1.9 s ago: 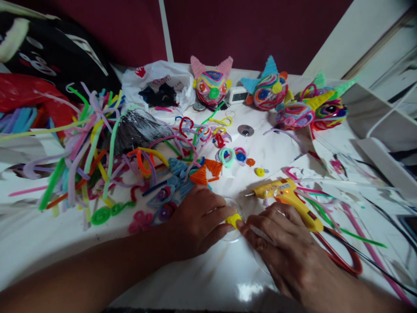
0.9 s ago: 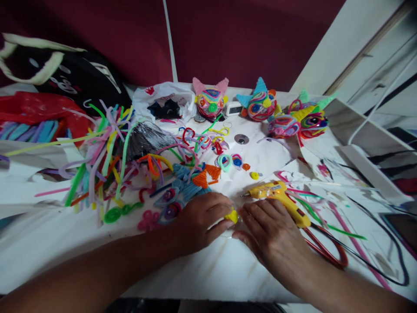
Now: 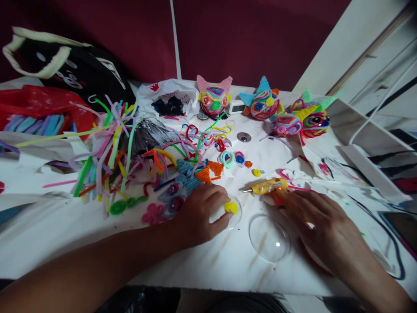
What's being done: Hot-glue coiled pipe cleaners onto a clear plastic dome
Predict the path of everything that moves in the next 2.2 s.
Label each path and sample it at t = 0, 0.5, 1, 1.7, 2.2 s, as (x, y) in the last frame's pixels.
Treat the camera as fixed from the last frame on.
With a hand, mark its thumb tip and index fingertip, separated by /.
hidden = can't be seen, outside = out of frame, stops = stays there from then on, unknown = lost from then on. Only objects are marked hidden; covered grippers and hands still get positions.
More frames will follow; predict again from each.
yellow hot glue gun: (277, 189) (277, 190) (279, 185) (306, 180) (290, 195)
right hand: (284, 212)/(279, 194) (284, 205)/(285, 193) (294, 201)/(291, 195) (292, 200)/(300, 192) (283, 213)/(281, 202)

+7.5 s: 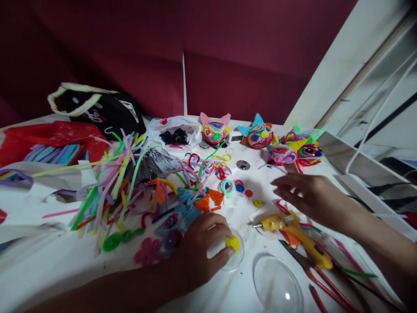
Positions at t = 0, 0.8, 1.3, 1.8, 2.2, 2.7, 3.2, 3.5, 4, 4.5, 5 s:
curled yellow pipe cleaner: (222, 157) (221, 154) (246, 154) (279, 185) (273, 212) (257, 202) (244, 195) stops
long pink pipe cleaner: hidden hidden hidden hidden hidden (210, 169) (204, 163) (224, 135) (271, 127) (276, 165) (281, 214)
right hand: (278, 191)/(271, 189) (221, 155)/(223, 153) (246, 147)/(246, 150) (282, 178)/(286, 183) (283, 207)/(286, 212) (225, 185)/(212, 184) (201, 170)/(202, 175) (224, 131)/(223, 135) (264, 128)/(266, 127) unknown

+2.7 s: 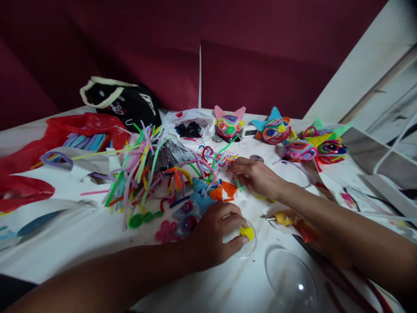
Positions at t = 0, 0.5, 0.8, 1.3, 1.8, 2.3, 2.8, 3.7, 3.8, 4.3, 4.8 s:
curled yellow pipe cleaner: (271, 194) (258, 187) stops
long pink pipe cleaner: (225, 160) (218, 154) (241, 126) (292, 118) (295, 157) (298, 207) (299, 208) (300, 208) (300, 208) (304, 204) (302, 201)
right hand: (239, 176)/(226, 175) (217, 160)/(216, 165) (242, 121)/(240, 126) (284, 119)/(286, 117) unknown

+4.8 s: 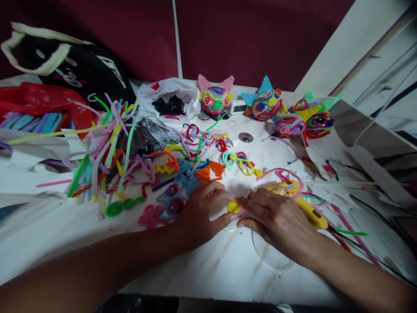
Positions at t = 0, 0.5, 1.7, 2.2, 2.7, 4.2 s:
yellow hot glue gun: (289, 192) (289, 192) (289, 192) (289, 192) (286, 193) (301, 176)
long pink pipe cleaner: (288, 175) (290, 174) (291, 173) (290, 179) (293, 197) (293, 197)
right hand: (239, 221)/(237, 205) (251, 214)/(243, 199) (264, 208)/(252, 207) (275, 217)/(253, 211) (303, 209)/(300, 198) (327, 189)/(319, 174)

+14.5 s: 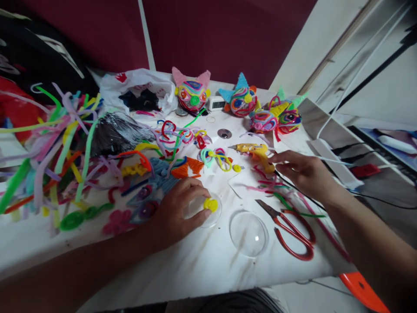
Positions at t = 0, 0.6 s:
long pink pipe cleaner: (270, 181) (259, 177)
right hand: (274, 167)/(270, 162) (257, 184)/(249, 186)

